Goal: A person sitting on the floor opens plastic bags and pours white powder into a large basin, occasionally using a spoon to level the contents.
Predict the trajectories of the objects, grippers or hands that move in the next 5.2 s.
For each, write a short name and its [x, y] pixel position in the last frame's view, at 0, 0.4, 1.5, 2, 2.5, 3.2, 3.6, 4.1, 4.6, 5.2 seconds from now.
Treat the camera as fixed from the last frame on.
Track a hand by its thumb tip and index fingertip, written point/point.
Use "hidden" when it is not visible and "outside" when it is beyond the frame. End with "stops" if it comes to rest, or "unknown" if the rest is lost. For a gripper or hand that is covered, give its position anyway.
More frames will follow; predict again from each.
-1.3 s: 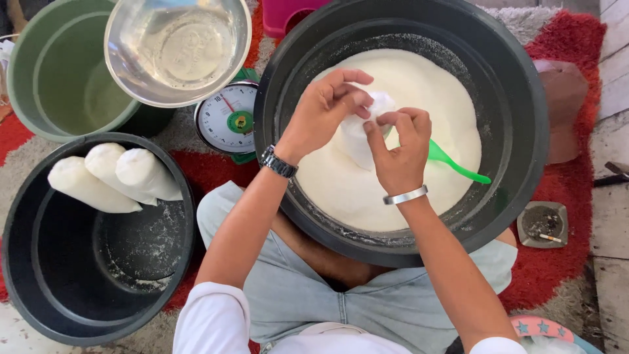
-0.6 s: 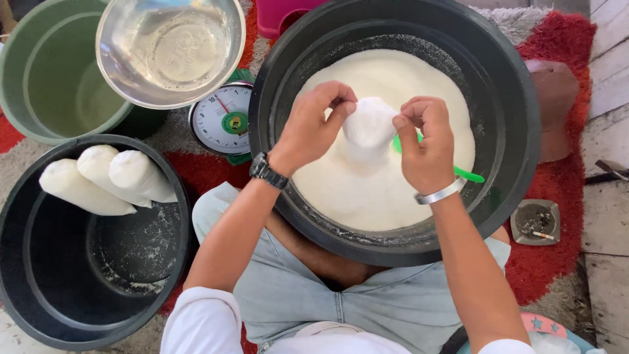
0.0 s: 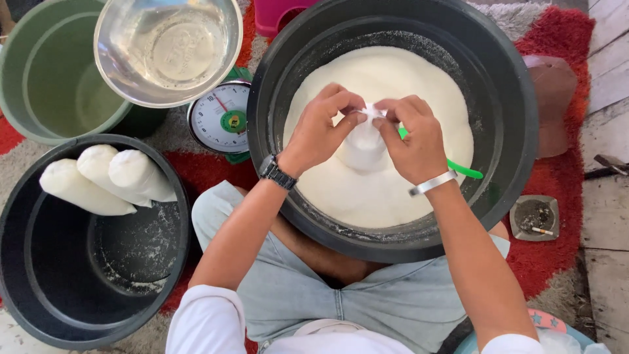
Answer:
clear plastic bag of white powder: [366, 142] [366, 144] [371, 142] [373, 155] [417, 127] [420, 98] [452, 101] [474, 75] [482, 74] [486, 66]
left hand: [361, 119]/[363, 112] [364, 118]/[373, 111] [351, 110]/[357, 103] [395, 127]/[401, 113] [443, 77]/[451, 67] [442, 19]/[440, 8] [351, 50]/[352, 45] [354, 64]/[359, 58] [357, 67]/[360, 65] [359, 60]/[362, 59]
right hand: [377, 120]/[379, 107] [376, 130]/[380, 110] [414, 124]/[422, 112] [414, 109]/[419, 100] [500, 104]/[511, 90] [466, 135]/[427, 107] [482, 116]/[514, 81] [524, 50]/[551, 39] [560, 30]/[572, 14] [584, 12]/[582, 8]

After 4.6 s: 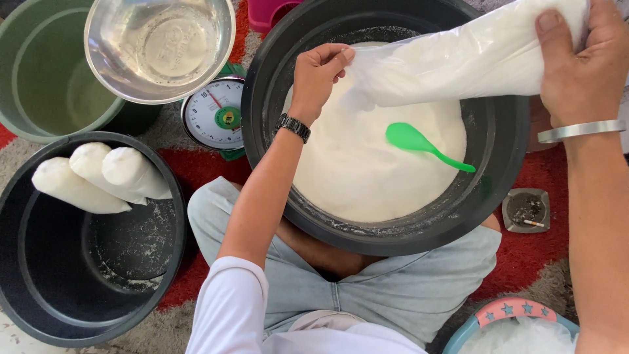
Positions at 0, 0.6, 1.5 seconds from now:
clear plastic bag of white powder: [472, 61] [476, 53] [489, 49]
left hand: [349, 56]/[351, 54] [350, 49]/[354, 48] [372, 42]/[374, 40]
right hand: [548, 15]/outside outside [623, 18]/[619, 6]

